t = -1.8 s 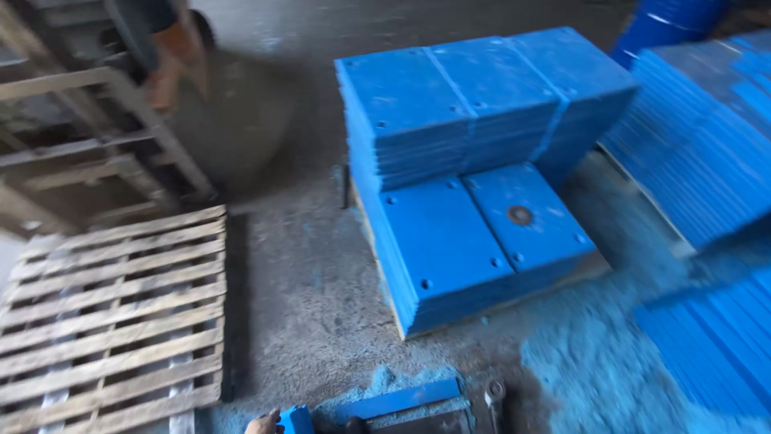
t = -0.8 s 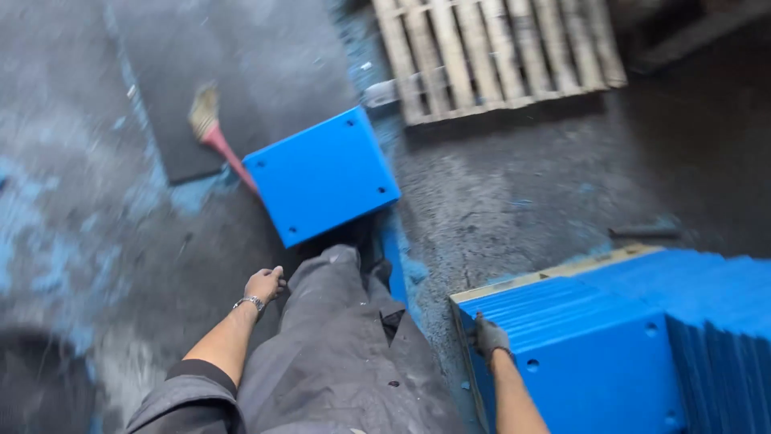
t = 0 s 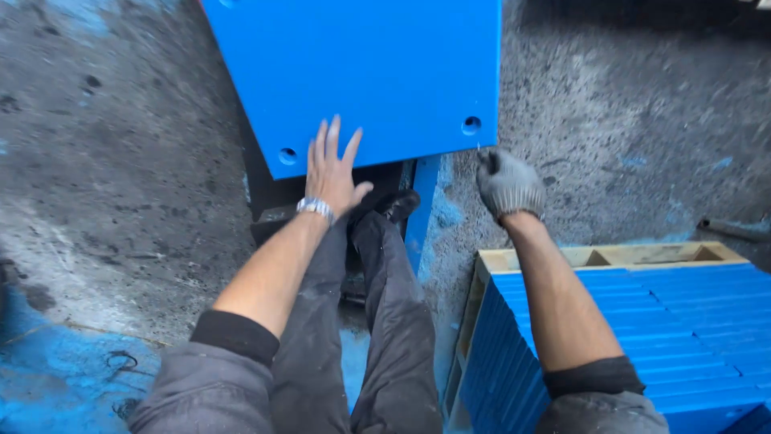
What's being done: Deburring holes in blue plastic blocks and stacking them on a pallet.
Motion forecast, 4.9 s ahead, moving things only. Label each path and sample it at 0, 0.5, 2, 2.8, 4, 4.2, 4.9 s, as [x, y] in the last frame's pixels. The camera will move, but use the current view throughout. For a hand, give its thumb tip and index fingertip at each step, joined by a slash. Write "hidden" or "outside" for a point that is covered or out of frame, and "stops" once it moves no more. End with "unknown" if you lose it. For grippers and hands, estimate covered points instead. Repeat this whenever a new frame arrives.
small deburring tool: [483, 156] [494, 115] [494, 121] outside outside outside outside
left hand: [367, 186]/[353, 136] [371, 163]/[370, 82] [368, 161]/[365, 77] [357, 60]/[336, 17] [360, 62]/[342, 18] [359, 57]/[339, 13] [280, 68]/[215, 43]
right hand: [479, 165]/[490, 164] [492, 124]/[502, 120] [477, 124]/[479, 141] outside outside outside outside

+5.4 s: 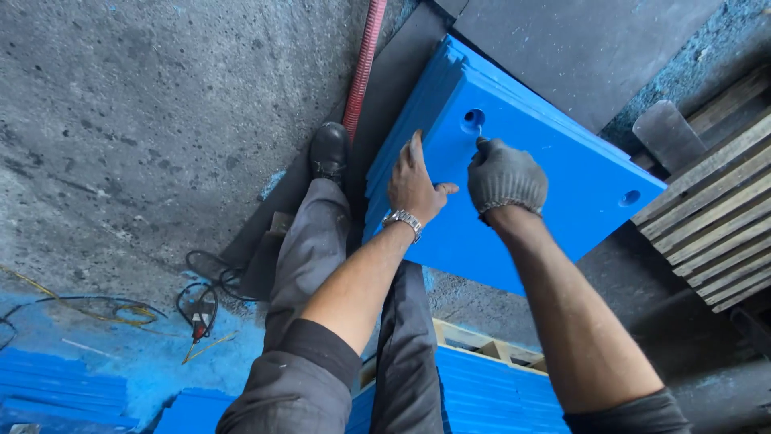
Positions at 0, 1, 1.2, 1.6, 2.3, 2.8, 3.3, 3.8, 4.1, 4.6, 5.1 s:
small deburring tool: [481, 141] [410, 248] [405, 242] [406, 253] [410, 255] [389, 253] [414, 249] [489, 302] [541, 295] [529, 304] outside
blue plastic block with four holes: [520, 199] [520, 199] [520, 199] [520, 199] [520, 199] [520, 199] [520, 199] [520, 214] [495, 191] [511, 233] [465, 383]
left hand: [458, 185]/[415, 128] [383, 250]/[369, 219] [385, 251]/[368, 216] [383, 252]/[365, 229] [383, 255]/[366, 234] [383, 255]/[367, 232] [383, 255]/[367, 235] [401, 244]/[386, 215] [416, 198]/[396, 180] [402, 165]/[391, 139] [446, 279]/[440, 256]
right hand: [476, 145]/[483, 142] [407, 260]/[413, 251] [401, 256]/[407, 250] [404, 263]/[408, 252] [408, 255]/[414, 257] [389, 254]/[396, 259] [415, 247]/[409, 255] [490, 294]/[489, 299] [534, 289]/[528, 296] [510, 307]/[515, 314] outside

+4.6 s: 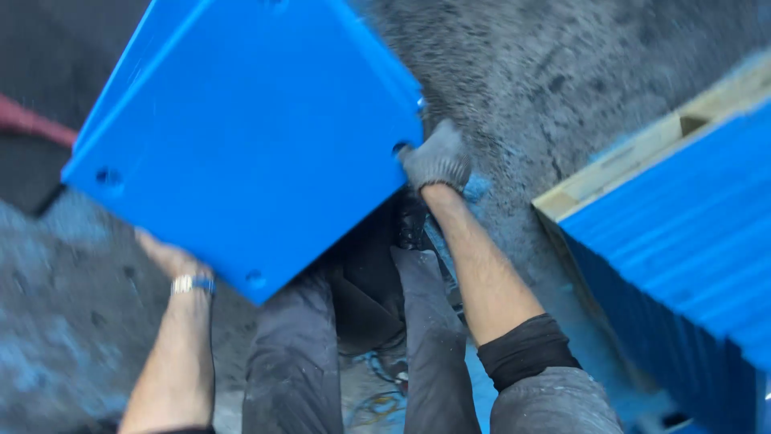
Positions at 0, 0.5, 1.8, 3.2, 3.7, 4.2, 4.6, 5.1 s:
small deburring tool: [423, 112] [562, 358] outside outside outside [578, 393] [452, 221] [400, 86]
blue plastic block with four holes: [253, 135] [424, 271] outside outside outside outside outside hidden
left hand: [138, 233]/[159, 215] [250, 242]/[238, 232] [642, 410]/[613, 392] outside/[770, 336] outside [563, 330]/[546, 313] [310, 249]/[290, 227] [302, 210]/[269, 127]
right hand: [403, 147]/[436, 137] [539, 371]/[541, 357] outside outside outside [615, 391]/[590, 382] [452, 228]/[456, 222] [402, 100]/[412, 92]

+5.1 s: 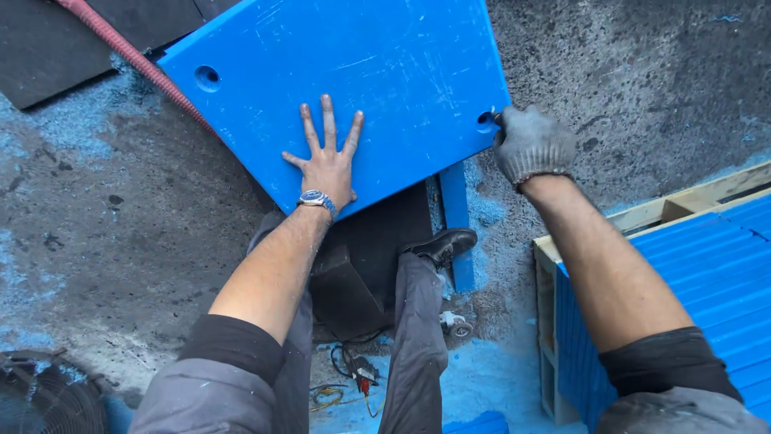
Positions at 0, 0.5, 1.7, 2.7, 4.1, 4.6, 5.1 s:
small deburring tool: [498, 118] [490, 111] [499, 91] outside [270, 65] [177, 76] [216, 110]
left hand: [356, 197]/[360, 112] [335, 174]/[357, 113] [338, 159]/[330, 96] [294, 63]/[264, 12] [279, 132]/[209, 93] [262, 157]/[240, 160] [266, 157]/[239, 158]
right hand: [497, 131]/[505, 126] [492, 129]/[497, 121] [491, 102]/[495, 103] outside [261, 61]/[298, 66] [182, 82]/[187, 67] [209, 102]/[238, 109]

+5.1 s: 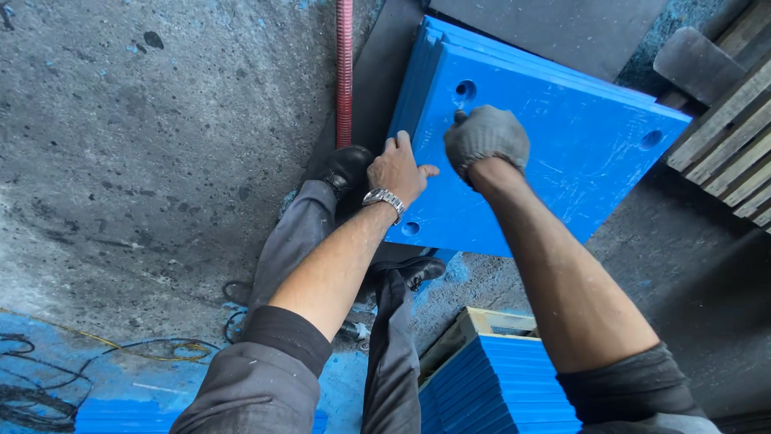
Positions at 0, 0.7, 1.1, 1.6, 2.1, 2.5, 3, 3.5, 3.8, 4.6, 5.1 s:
small deburring tool: [459, 116] [460, 179] [434, 232] [419, 246] [431, 241] [438, 265] [412, 257] [420, 322] [436, 405] outside outside
scratched blue plastic block with four holes: [530, 163] [530, 163] [530, 163] [530, 163] [530, 163] [537, 173] [524, 174] [500, 233] [488, 322] outside outside
left hand: [438, 168]/[406, 144] [420, 195]/[396, 176] [403, 239]/[385, 220] [405, 242]/[386, 223] [400, 246]/[382, 223] [415, 229]/[391, 210] [454, 84]/[425, 52] [374, 213]/[347, 174] [410, 262]/[379, 251] outside outside
right hand: [464, 109]/[478, 132] [455, 181]/[463, 194] [430, 240]/[441, 245] [419, 245]/[426, 256] [425, 245]/[420, 253] [435, 279]/[425, 279] [400, 243]/[394, 247] [418, 317]/[411, 316] [433, 409]/[425, 404] outside outside

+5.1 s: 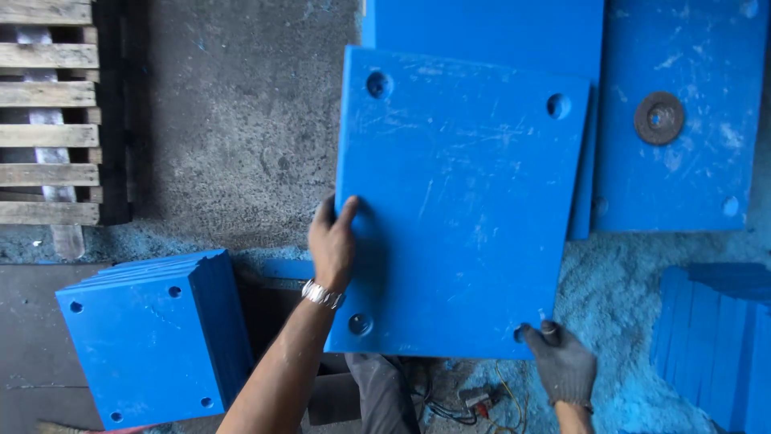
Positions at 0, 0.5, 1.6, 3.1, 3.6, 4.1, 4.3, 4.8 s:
small deburring tool: [548, 328] [608, 210] [620, 191] [381, 340] [183, 300] [172, 281] [192, 288] [171, 269]
scratched blue plastic block with four holes: [455, 207] [493, 102] [510, 107] [518, 167] hidden hidden hidden hidden
left hand: [350, 197]/[347, 198] [392, 99]/[361, 89] [409, 206]/[364, 170] [299, 383]/[292, 374] [185, 387]/[143, 373] [174, 372]/[120, 351] stops
right hand: [526, 333]/[539, 336] [584, 215]/[604, 221] [597, 201]/[621, 213] [380, 333]/[394, 345] [180, 308]/[190, 298] [171, 289]/[179, 281] [183, 293]/[200, 287] [168, 274]/[178, 267]

